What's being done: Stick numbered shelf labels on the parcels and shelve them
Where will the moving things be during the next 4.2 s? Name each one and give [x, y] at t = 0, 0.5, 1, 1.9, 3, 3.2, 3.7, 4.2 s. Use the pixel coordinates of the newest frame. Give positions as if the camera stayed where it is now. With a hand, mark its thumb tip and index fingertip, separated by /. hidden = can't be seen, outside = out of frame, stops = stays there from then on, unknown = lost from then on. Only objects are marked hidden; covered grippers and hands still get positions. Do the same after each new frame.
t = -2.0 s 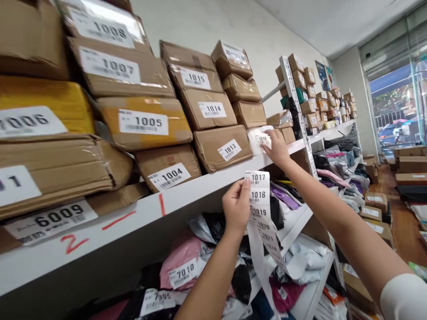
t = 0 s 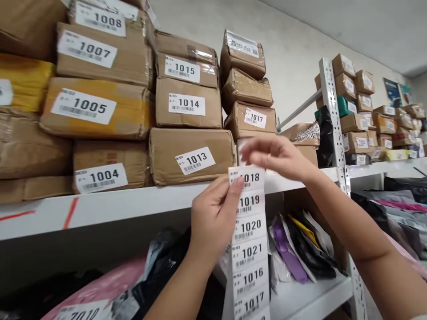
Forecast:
strip of numbered labels: [248, 240] [259, 209] [253, 218] [261, 165] [256, 122] [255, 124] [237, 153] [235, 177]
small brown box with white printed tape: [243, 55] [243, 55] [243, 55] [243, 55] [258, 39] [269, 38] [275, 64] [278, 54]
left hand: [243, 180]/[242, 203] [263, 126]/[252, 141] [246, 131]/[238, 152] [245, 105]/[228, 126] [243, 61]/[251, 13] [246, 67]/[259, 5] [254, 91]/[270, 49] [253, 109]/[256, 97]
right hand: [242, 151]/[245, 144] [264, 125]/[266, 127] [254, 86]/[259, 81] [253, 66]/[253, 68] [249, 59]/[266, 21] [261, 67]/[291, 10] [277, 88]/[295, 45] [272, 112]/[304, 69]

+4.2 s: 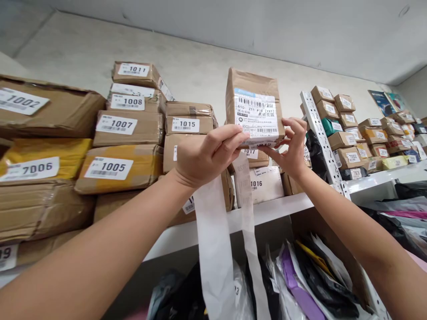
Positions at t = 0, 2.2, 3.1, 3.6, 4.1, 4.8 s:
strip of numbered labels: [230, 213] [246, 215] outside outside [337, 308] [336, 311]
small brown box with white printed tape: [255, 108] [229, 103] stops
left hand: [242, 149]/[243, 139] [245, 148]/[238, 151] [281, 214]/[267, 194] [313, 245]/[306, 246] [327, 245]/[316, 256] [311, 236]/[309, 263]

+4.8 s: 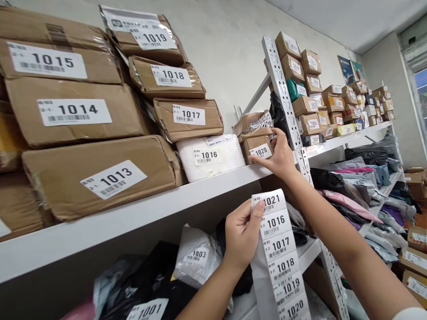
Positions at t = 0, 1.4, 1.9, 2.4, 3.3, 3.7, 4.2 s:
strip of numbered labels: [280, 253] [276, 205] [268, 171] [265, 163] [284, 207] [292, 202] [288, 195]
small brown box with patterned tape: [254, 124] [255, 124] [256, 122] [258, 121] [291, 113] [290, 114] [279, 119]
left hand: [263, 201]/[263, 223] [248, 143]/[249, 131] [254, 129]/[244, 116] [259, 126]/[247, 116] [271, 151]/[275, 140] [274, 151]/[276, 133] [277, 145]/[262, 99]
right hand: [250, 156]/[269, 129] [264, 122]/[269, 121] [260, 129]/[262, 118] [264, 122]/[264, 123] [303, 157]/[306, 151] [305, 155]/[307, 144] [303, 123]/[298, 115]

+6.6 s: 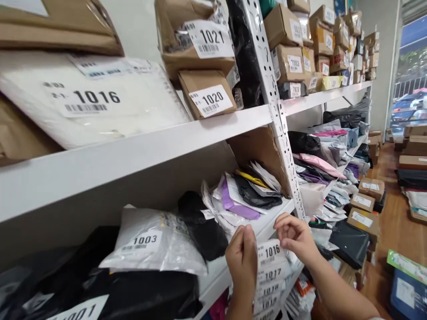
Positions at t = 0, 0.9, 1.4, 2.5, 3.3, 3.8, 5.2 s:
strip of numbered labels: [270, 277] [289, 269] [268, 266] [262, 239] [265, 218] [268, 216] [262, 222]
purple mailer bag: [237, 201] [237, 201] [233, 208] [237, 198] [238, 194] [240, 193] [240, 188]
left hand: [246, 230]/[250, 252] [265, 275]/[271, 279] [218, 206]/[226, 203] [217, 209]/[223, 209] [229, 215]/[241, 212] [223, 222]/[239, 216] [224, 225]/[244, 212]
right hand: [276, 248]/[275, 235] [286, 238]/[288, 238] [250, 235]/[242, 216] [255, 221]/[256, 212] [260, 210]/[255, 202] [263, 209]/[261, 205] [257, 208]/[256, 212]

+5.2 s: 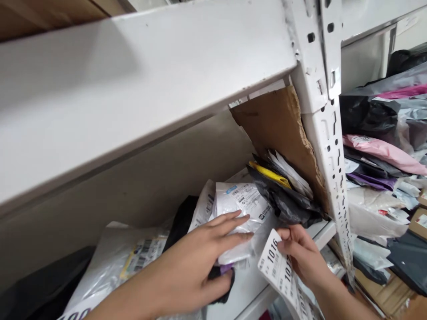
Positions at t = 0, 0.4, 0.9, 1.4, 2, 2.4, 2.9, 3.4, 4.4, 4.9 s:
strip of numbered labels: [284, 276] [277, 288] [265, 295] [268, 316] outside [297, 309] [291, 287] [315, 317] [346, 287] [307, 257]
purple mailer bag: [242, 218] [235, 230] [205, 268] [225, 249] [224, 263] stops
black mailer bag: [284, 203] [284, 203] [284, 203] [284, 203] [276, 214] [262, 196] [257, 191] [263, 201] [264, 206] [255, 198]
dark gray mailer bag: hidden hidden hidden hidden [294, 214] [294, 214] [294, 214] [294, 214] [299, 211] [289, 203]
left hand: [222, 269]/[256, 241] [241, 249]/[255, 245] [251, 235]/[237, 238] [248, 230]/[248, 229] [259, 242]/[260, 252] [282, 238]/[268, 235] [277, 218]/[273, 223] [275, 219]/[271, 216] [282, 233]/[289, 239] [296, 212]/[287, 217]
right hand: [275, 246]/[275, 244] [270, 243]/[271, 232] [251, 242]/[258, 234] [253, 273]/[274, 252] [292, 315]/[299, 290] [284, 249]/[277, 244] [288, 249]/[300, 254] [310, 270]/[325, 277] [343, 238]/[324, 219] [304, 217]/[304, 226]

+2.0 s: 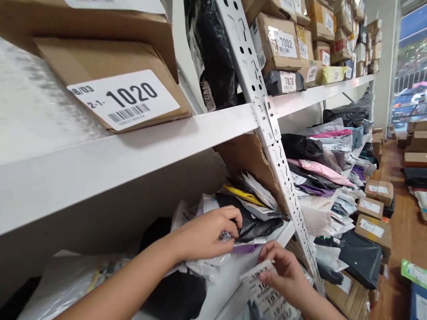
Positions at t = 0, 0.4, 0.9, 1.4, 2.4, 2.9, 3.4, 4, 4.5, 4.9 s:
strip of numbered labels: [268, 293] [262, 276] [259, 269] [276, 284] [293, 251] [271, 247] [275, 243] [295, 255] [268, 239] [269, 232]
black mailer bag: [248, 222] [237, 208] [231, 207] [237, 215] [239, 219] [230, 213] [228, 211] [227, 208] [237, 238] [241, 238]
dark gray mailer bag: [262, 212] [262, 212] [262, 212] [262, 212] [264, 211] [257, 207] [255, 210] [265, 220] [251, 207] [254, 222]
yellow mailer bag: [243, 195] [243, 195] [243, 195] [243, 195] [243, 195] [243, 195] [243, 195] [243, 193] [245, 202] [246, 210]
left hand: [234, 236]/[235, 246] [251, 228]/[241, 232] [248, 220]/[245, 228] [247, 223]/[244, 223] [252, 231]/[258, 236] [263, 215]/[256, 220] [260, 212]/[259, 214] [250, 210]/[247, 205] [249, 210]/[245, 219] [245, 210]/[254, 215]
right hand: [258, 279]/[265, 270] [252, 230]/[248, 238] [255, 230]/[266, 243] [271, 247]/[284, 260] [288, 218]/[281, 214] [267, 214]/[270, 225] [268, 216]/[272, 226] [293, 229]/[300, 239] [259, 213]/[258, 215] [270, 203]/[270, 210]

